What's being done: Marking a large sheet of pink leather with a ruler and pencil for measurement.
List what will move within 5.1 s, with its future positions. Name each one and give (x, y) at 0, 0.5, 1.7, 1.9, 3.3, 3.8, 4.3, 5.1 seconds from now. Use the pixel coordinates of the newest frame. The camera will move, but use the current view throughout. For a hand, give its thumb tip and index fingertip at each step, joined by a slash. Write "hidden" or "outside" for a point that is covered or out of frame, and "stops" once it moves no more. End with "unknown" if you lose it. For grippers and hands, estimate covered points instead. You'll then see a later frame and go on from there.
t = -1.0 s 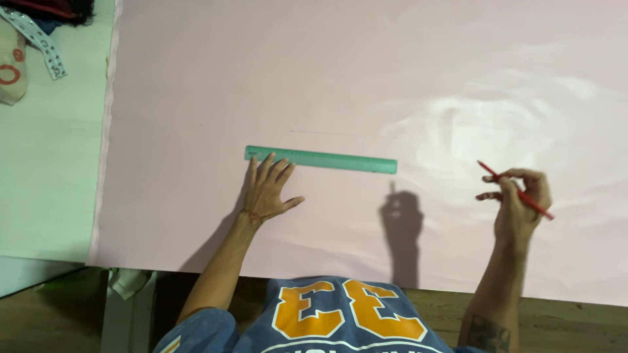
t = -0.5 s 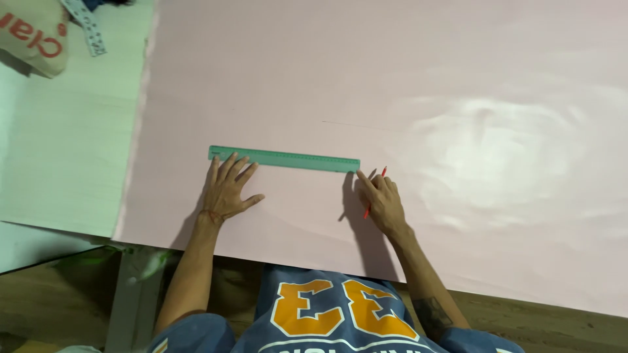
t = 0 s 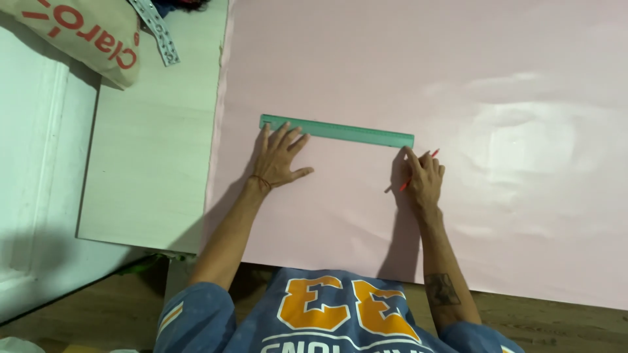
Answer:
red pencil: (420, 170) (423, 176) (425, 173) (425, 150) (473, 130) (427, 182) (417, 169) (417, 171)
right hand: (406, 163)/(403, 147) (410, 167)/(407, 151) (412, 162)/(412, 148) (424, 135)/(426, 129) (457, 129)/(467, 124) (421, 173)/(416, 158) (405, 159)/(402, 144) (406, 161)/(404, 146)

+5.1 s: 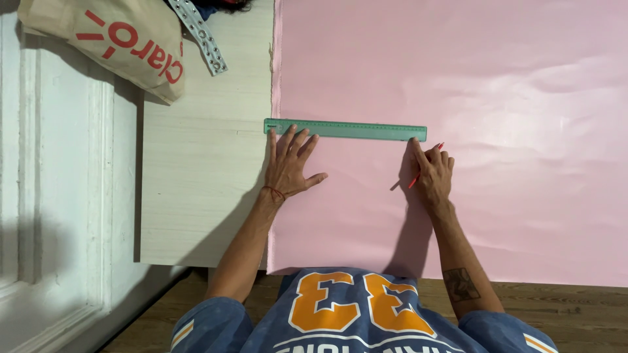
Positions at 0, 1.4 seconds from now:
red pencil: (427, 165) (302, 121)
right hand: (414, 155)/(412, 139) (292, 128)/(297, 122)

